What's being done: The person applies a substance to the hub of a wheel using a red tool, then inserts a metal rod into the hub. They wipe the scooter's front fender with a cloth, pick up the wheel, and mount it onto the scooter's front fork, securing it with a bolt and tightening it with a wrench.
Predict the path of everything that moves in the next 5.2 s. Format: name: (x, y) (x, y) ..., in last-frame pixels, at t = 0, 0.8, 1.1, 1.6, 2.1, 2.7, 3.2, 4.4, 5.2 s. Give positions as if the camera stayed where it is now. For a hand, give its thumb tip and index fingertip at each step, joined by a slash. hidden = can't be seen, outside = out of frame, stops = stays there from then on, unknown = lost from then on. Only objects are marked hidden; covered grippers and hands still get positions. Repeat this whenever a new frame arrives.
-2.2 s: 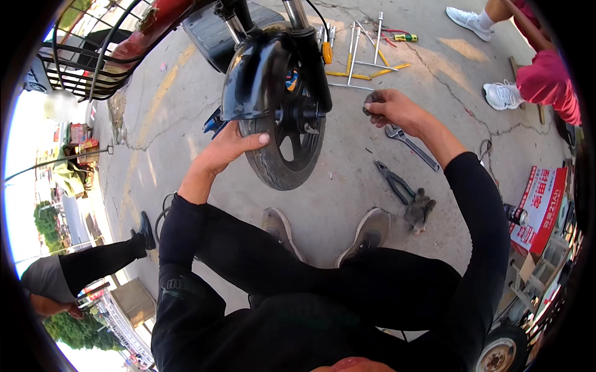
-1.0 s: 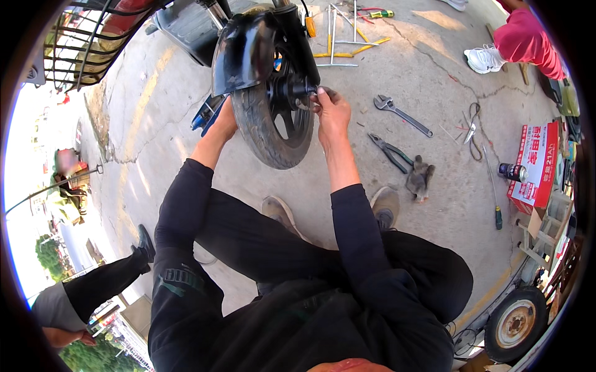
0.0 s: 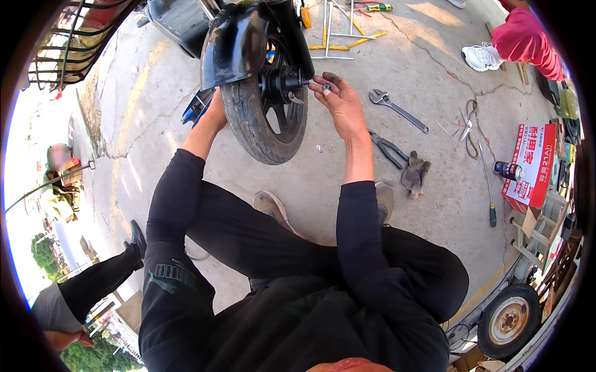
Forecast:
left hand: (245, 87)/(248, 83) (245, 85)/(249, 78) (251, 87)/(250, 77) (252, 86)/(253, 75) (256, 91)/(251, 78) (254, 95)/(255, 82) (248, 91)/(254, 80) (256, 87)/(259, 73) (254, 87)/(252, 76)
right hand: (324, 88)/(323, 76) (320, 82)/(322, 76) (315, 85)/(316, 77) (314, 86)/(317, 79) (314, 76)/(320, 82) (312, 76)/(319, 95) (310, 80)/(315, 94) (312, 76)/(320, 91) (312, 73)/(320, 90)

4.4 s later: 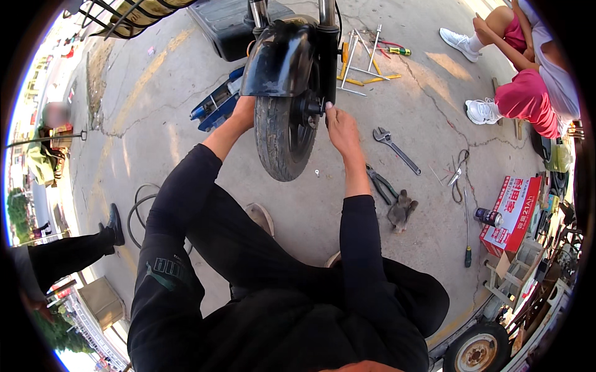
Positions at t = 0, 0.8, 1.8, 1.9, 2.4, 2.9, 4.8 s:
green-handled pliers: (381, 183) (381, 183) (381, 183) (381, 183) (381, 183) (381, 183) (267, 210)
left hand: (274, 102)/(278, 90) (270, 102)/(270, 90) (266, 94)/(274, 98) (267, 94)/(276, 99) (259, 95)/(270, 99) (248, 97)/(255, 99) (275, 211)/(273, 214)
right hand: (329, 105)/(331, 120) (329, 102)/(332, 119) (325, 112)/(329, 117) (325, 111)/(329, 116) (325, 103)/(326, 117) (320, 108)/(321, 115) (372, 169)/(375, 165)

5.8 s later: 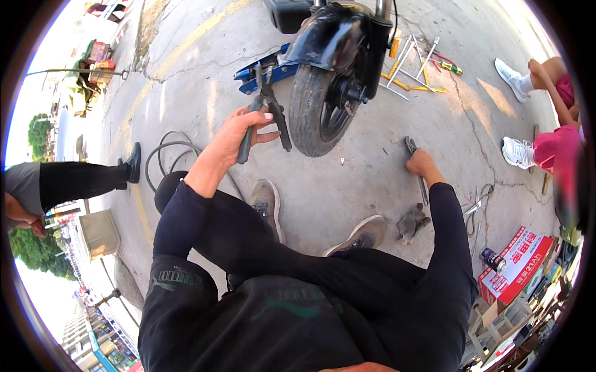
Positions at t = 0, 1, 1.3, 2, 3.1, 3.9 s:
green-handled pliers: (264, 110) (317, 113) (319, 116) (302, 127) (273, 119) (271, 118)
adjustable wrench: (418, 169) (391, 163) (391, 163) (398, 157) (395, 125) (396, 123)
left hand: (267, 116)/(274, 112) (307, 114)/(306, 115) (310, 115)/(305, 120) (317, 114)/(321, 116) (303, 100)/(307, 106) (301, 100)/(304, 106)
right hand: (413, 160)/(417, 157) (405, 172)/(407, 173) (407, 171)/(408, 172) (397, 160)/(397, 159) (386, 122)/(391, 118) (380, 117)/(387, 113)

